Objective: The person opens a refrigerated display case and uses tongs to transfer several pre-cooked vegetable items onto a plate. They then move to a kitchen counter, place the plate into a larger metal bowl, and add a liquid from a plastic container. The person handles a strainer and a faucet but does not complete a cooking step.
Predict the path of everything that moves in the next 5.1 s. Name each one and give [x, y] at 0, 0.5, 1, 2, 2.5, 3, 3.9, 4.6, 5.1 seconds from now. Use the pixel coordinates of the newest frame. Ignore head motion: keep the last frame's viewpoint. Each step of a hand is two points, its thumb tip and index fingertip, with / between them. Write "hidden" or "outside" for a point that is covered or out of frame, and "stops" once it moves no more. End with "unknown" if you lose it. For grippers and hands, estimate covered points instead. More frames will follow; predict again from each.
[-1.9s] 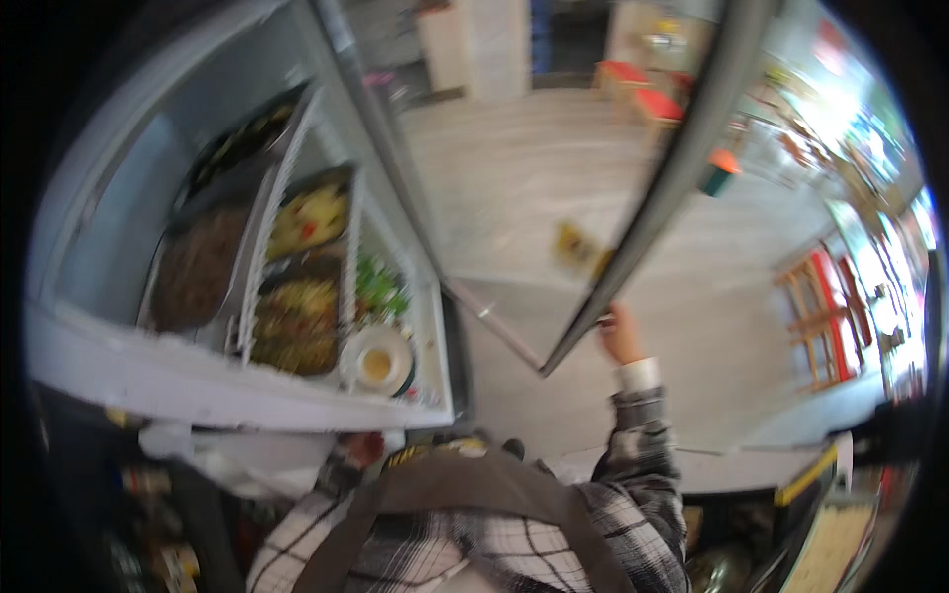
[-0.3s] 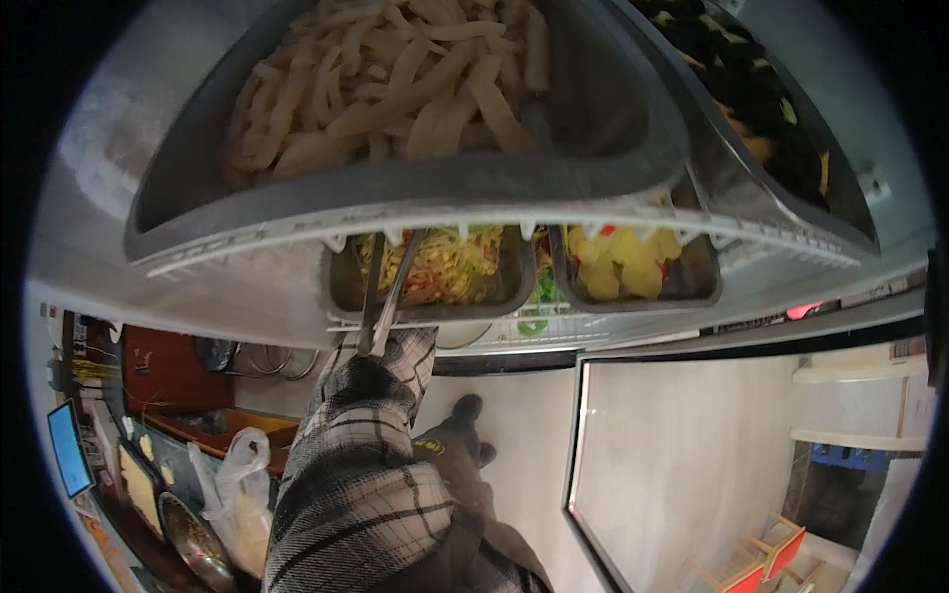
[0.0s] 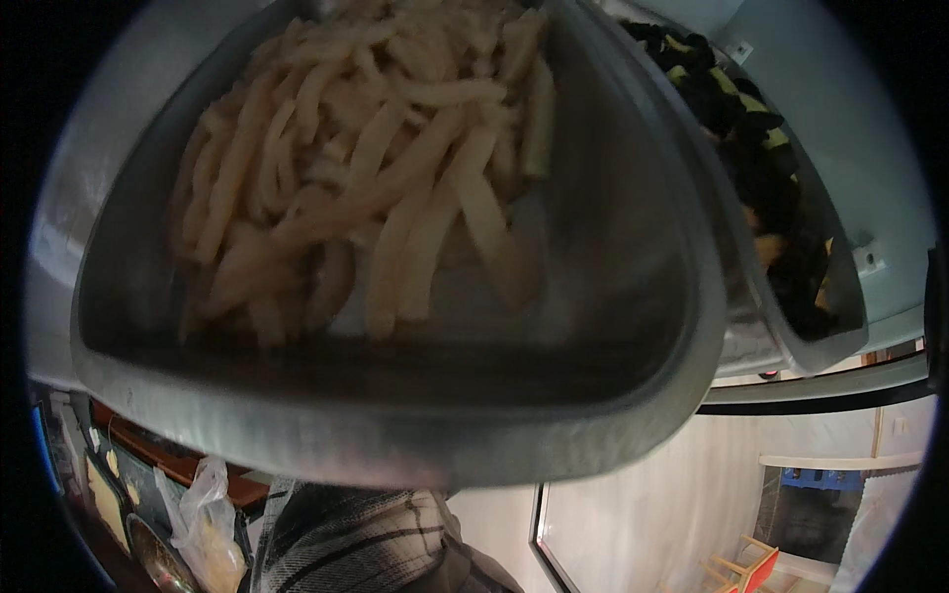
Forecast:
white plate: [424, 364] [423, 348] [422, 332] [387, 488] [344, 464] [346, 456] [362, 457] [363, 430] [410, 442]
metal tongs: [347, 372] [347, 372] [347, 372] [372, 260] [432, 236] [547, 427] [499, 368] [539, 535] outside
portion of bean sprout salad: hidden hidden hidden hidden hidden hidden [413, 265] [378, 318] [370, 522]
left hand: [430, 348]/[410, 338] [405, 357]/[390, 354] [397, 359]/[387, 365] [377, 544]/[374, 512] [329, 521]/[332, 492] [321, 512]/[328, 482] [336, 509]/[343, 484] [341, 481]/[349, 454] [371, 492]/[383, 464]
right hand: [543, 548]/[542, 550] [556, 541]/[554, 540] [603, 550]/[599, 546] [360, 285]/[413, 198] [442, 268]/[476, 239] [636, 367]/[625, 375] [571, 355]/[559, 348] [671, 485]/[631, 449] outside

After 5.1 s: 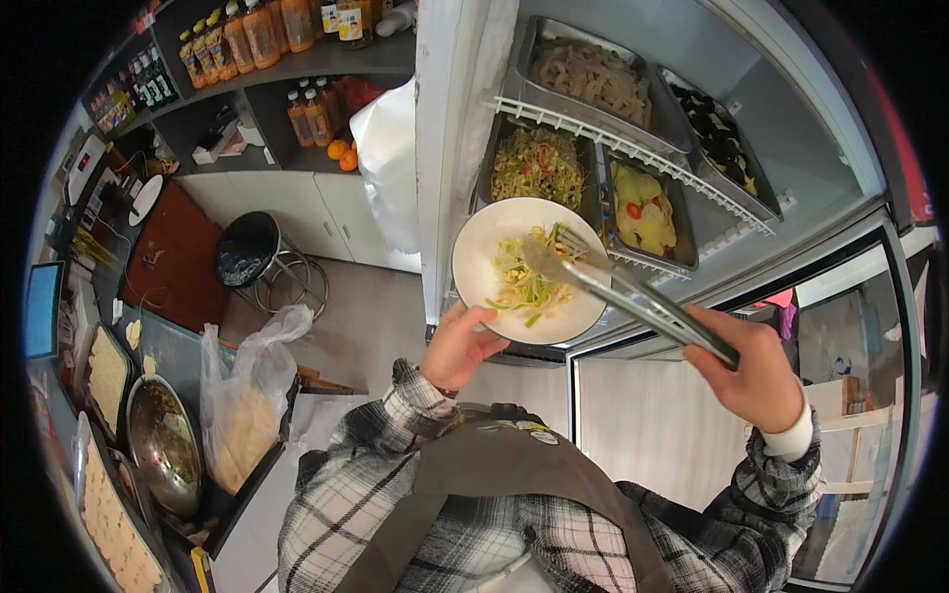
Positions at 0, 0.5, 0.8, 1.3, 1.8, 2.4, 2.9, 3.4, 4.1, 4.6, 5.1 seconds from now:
white plate: [531, 271] [518, 269] [504, 279] [491, 284] [513, 262] [516, 263] [537, 268] [546, 254] [547, 237] [572, 228] [587, 250]
metal tongs: [626, 296] [622, 283] [639, 227] [578, 205] [622, 210] [655, 236] [665, 286] [754, 158] [681, 126] [720, 137] [735, 255]
portion of bean sprout salad: [529, 277] [516, 277] [501, 284] [486, 290] [511, 269] [513, 269] [534, 282] [541, 262] [544, 250] [569, 238] [586, 258]
portion of bean sprout salad: hidden hidden hidden [533, 184] [564, 178] [568, 175] [542, 260] [551, 245] [551, 229] [576, 223] [592, 243]
portion of translucent brown strips: hidden hidden hidden hidden hidden hidden hidden hidden [597, 75] [626, 75] [637, 207]
left hand: [488, 310]/[497, 297] [480, 313]/[488, 296] [465, 320]/[472, 304] [451, 328]/[455, 314] [471, 301]/[479, 290] [474, 303]/[480, 290] [488, 310]/[497, 293] [485, 299]/[499, 280] [489, 283]/[500, 265] [514, 268]/[527, 252] [530, 287]/[543, 271]
right hand: [699, 357]/[698, 320] [694, 348]/[695, 312] [696, 278]/[694, 269] [603, 234]/[607, 225] [660, 252]/[657, 243] [711, 303]/[701, 284] [723, 377]/[719, 348] [816, 198]/[796, 214] [718, 148]/[705, 159] [764, 175]/[746, 180] [805, 330]/[783, 311]

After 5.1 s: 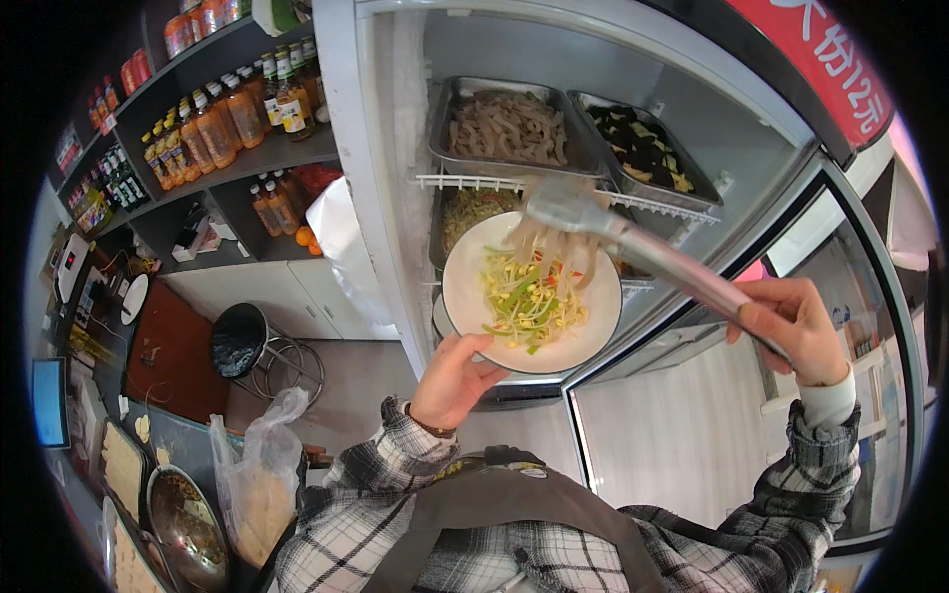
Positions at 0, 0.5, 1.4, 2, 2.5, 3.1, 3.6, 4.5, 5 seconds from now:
white plate: [531, 292] [546, 324] [510, 331] [521, 322] [522, 321] [529, 312] [534, 323] [504, 331] [501, 334]
metal tongs: [660, 259] [684, 312] [666, 270] [642, 274] [619, 264] [644, 267] [608, 329] [627, 255] [603, 257]
portion of bean sprout salad: [531, 299] [544, 349] [500, 351] [513, 343] [516, 342] [524, 331] hidden hidden hidden
portion of translucent brown strips: [556, 245] [546, 317] [509, 326] [518, 319] [518, 317] [525, 308] [526, 343] [517, 353] [513, 355]
portion of potato slices: hidden hidden hidden [600, 242] [587, 240] [594, 233] [537, 306] [485, 326] [481, 328]
left hand: [484, 338]/[496, 320] [500, 364]/[508, 344] [471, 375]/[473, 357] [482, 363]/[485, 351] [482, 365]/[486, 349] [494, 352]/[495, 336] [501, 365]/[503, 348] [470, 375]/[471, 358] [466, 378]/[466, 362]
right hand: [747, 307]/[725, 296] [759, 364]/[755, 337] [694, 273]/[695, 285] [669, 283]/[659, 294] [640, 278]/[631, 283] [663, 284]/[654, 281] [666, 381]/[664, 356] [665, 291]/[667, 288] [627, 288]/[632, 278]

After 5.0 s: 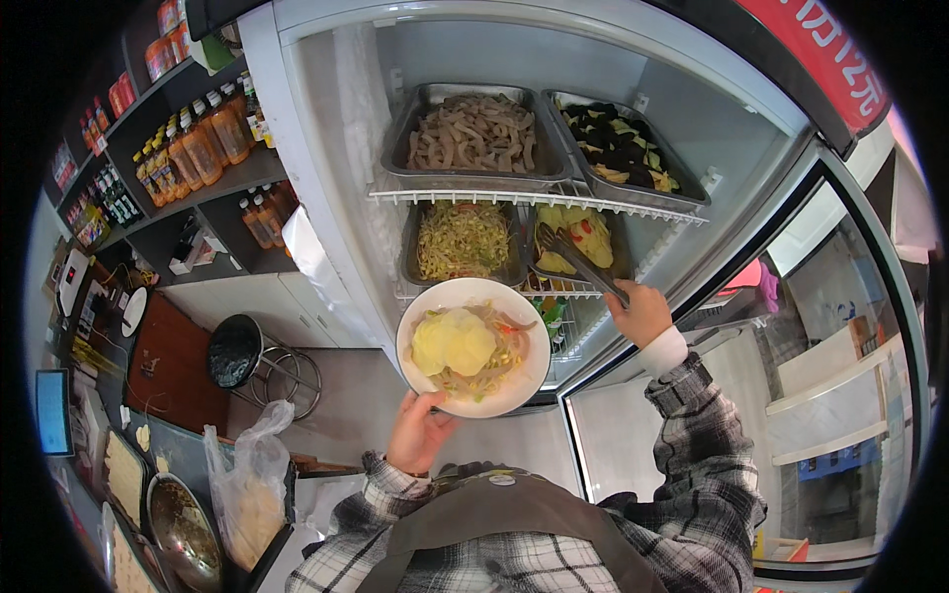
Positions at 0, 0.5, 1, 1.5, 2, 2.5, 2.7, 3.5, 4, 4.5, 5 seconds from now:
white plate: [473, 348] [481, 343] [479, 344] [485, 342] [497, 322] [511, 318] [499, 308] [547, 305] [574, 297] [580, 288] [574, 283]
metal tongs: [584, 264] [591, 244] [586, 245] [582, 258] [632, 270] [627, 324] [614, 319] [753, 180] [735, 190] [697, 196] [731, 196]
portion of translucent brown strips: [486, 371] [495, 367] [492, 366] [497, 368] [504, 345] [517, 344] [505, 334] hidden hidden hidden hidden
portion of potato slices: [452, 342] [462, 337] [459, 337] [465, 336] [478, 314] [489, 312] [476, 302] [520, 294] [551, 283] [556, 274] [550, 270]
potato slice with red pepper: hidden hidden hidden [555, 239] [576, 233] [547, 298] [531, 281] [586, 289] [613, 286] [619, 279] [615, 273]
portion of wood ear, cucumber and tofu skin salad: hidden hidden hidden hidden hidden hidden hidden hidden hidden [635, 159] [656, 148]
left hand: [437, 394]/[439, 378] [445, 388]/[448, 373] [442, 389]/[445, 372] [448, 387]/[452, 372] [463, 362]/[466, 350] [471, 361]/[480, 346] [464, 353]/[473, 336] [492, 343]/[504, 328] [521, 328]/[534, 316] [525, 320]/[536, 310] [519, 319]/[532, 306]
right hand: [610, 296]/[616, 285] [619, 275]/[628, 263] [622, 266]/[626, 269] [609, 289]/[613, 281] [670, 315]/[664, 305] [674, 389]/[682, 360] [657, 378]/[663, 352] [800, 190]/[801, 204] [783, 190]/[781, 218] [736, 214]/[725, 227] [781, 227]/[765, 243]

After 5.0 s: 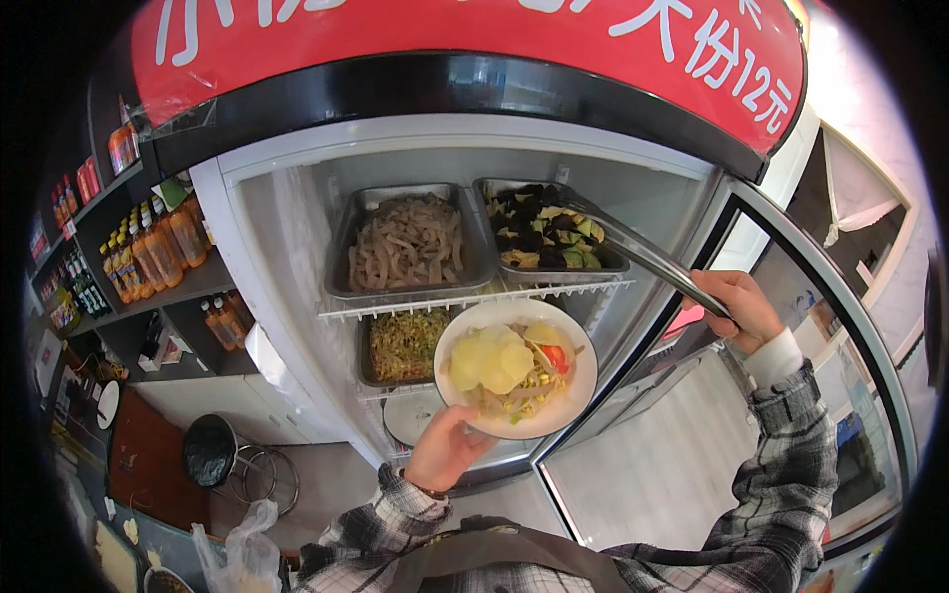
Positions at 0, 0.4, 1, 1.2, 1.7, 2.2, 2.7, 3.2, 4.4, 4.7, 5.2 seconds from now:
white plate: [515, 368] [513, 393] [495, 415] [492, 412] [496, 412] [493, 399] [495, 392] [486, 408] [461, 424] [462, 425] [451, 419]
metal tongs: [648, 256] [603, 386] [580, 416] [598, 399] [665, 267] [630, 248] [634, 255] [583, 386] [612, 382] [633, 312] [633, 291]
portion of potato slices: [491, 360] [489, 388] [470, 414] [468, 410] [470, 410] [468, 398] [470, 389] [462, 405] [435, 428] [433, 429] [424, 424]
potato slice with red pepper: [550, 351] [555, 381] [541, 409] [537, 402] [540, 405] [535, 391] [536, 384] [530, 399] hidden hidden hidden
portion of wood ear, cucumber and tofu skin salad: [571, 230] [529, 349] [511, 379] [509, 373] [511, 378] [509, 364] [509, 357] [491, 373] hidden hidden hidden
portion of tofu skin and cucumber salad: hidden hidden hidden hidden hidden [569, 232] [562, 228] [520, 348] [474, 398] [475, 398] [464, 394]
portion of black wood ear mushrooms: hidden hidden hidden hidden hidden hidden hidden hidden hidden [556, 229] [539, 220]
left hand: [469, 409]/[479, 394] [464, 438]/[476, 416] [449, 465]/[461, 440] [446, 461]/[458, 435] [451, 459]/[460, 436] [450, 445]/[459, 424] [450, 435]/[463, 415] [443, 453]/[455, 433] [423, 475]/[435, 448] stops
right hand: [700, 273]/[688, 291] [692, 403]/[678, 402] [670, 455]/[672, 428] [688, 446]/[690, 420] [701, 256]/[706, 279] [649, 253]/[648, 270] [675, 272]/[666, 285] [689, 402]/[671, 404] [714, 414]/[711, 395] [692, 304]/[695, 295] [702, 295]/[699, 280]

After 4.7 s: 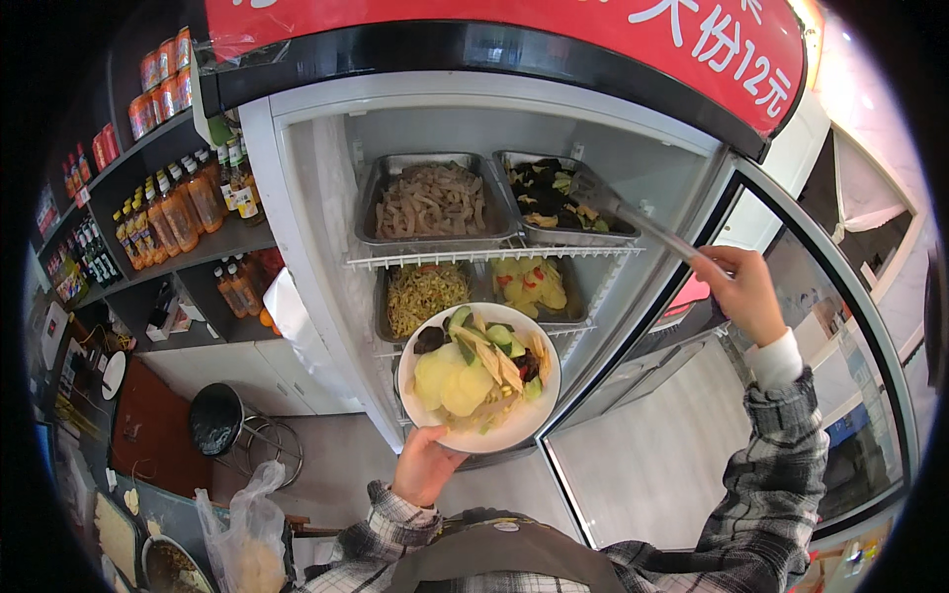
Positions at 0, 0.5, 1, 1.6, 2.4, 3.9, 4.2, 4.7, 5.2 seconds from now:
glass refrigerator door: [734, 385] [734, 385] [734, 385] [734, 385] [734, 385] [721, 439] [516, 392] [508, 293] [508, 293]
white plate: [479, 378] [468, 372] [472, 365] [450, 366] [427, 421] outside outside [519, 529] [737, 384]
metal tongs: [652, 228] [652, 205] [572, 352] [570, 396] [526, 295] [567, 359] hidden hidden hidden
portion of potato slices: [451, 381] [442, 376] [446, 368] [423, 367] [406, 432] outside outside [493, 538] [730, 381]
portion of tofu skin and cucumber salad: [492, 351] [482, 348] [480, 339] [461, 340] [437, 398] outside outside [532, 512] [742, 373]
portion of black wood ear mushrooms: [575, 193] [561, 182] [493, 339] [488, 380] [474, 452] outside outside [538, 564] [740, 413]
left hand: [440, 427]/[451, 403] [433, 423]/[444, 401] [434, 413]/[446, 395] [416, 415]/[428, 399] [401, 473]/[407, 451] outside outside [490, 574]/[496, 553] [734, 399]/[726, 391]
right hand: [699, 265]/[701, 259] [708, 256]/[705, 243] [671, 402]/[673, 373] [675, 431]/[673, 403] [577, 304]/[593, 296] [665, 571]/[658, 562] outside/[536, 590] [618, 579]/[611, 579] [734, 472]/[728, 471]

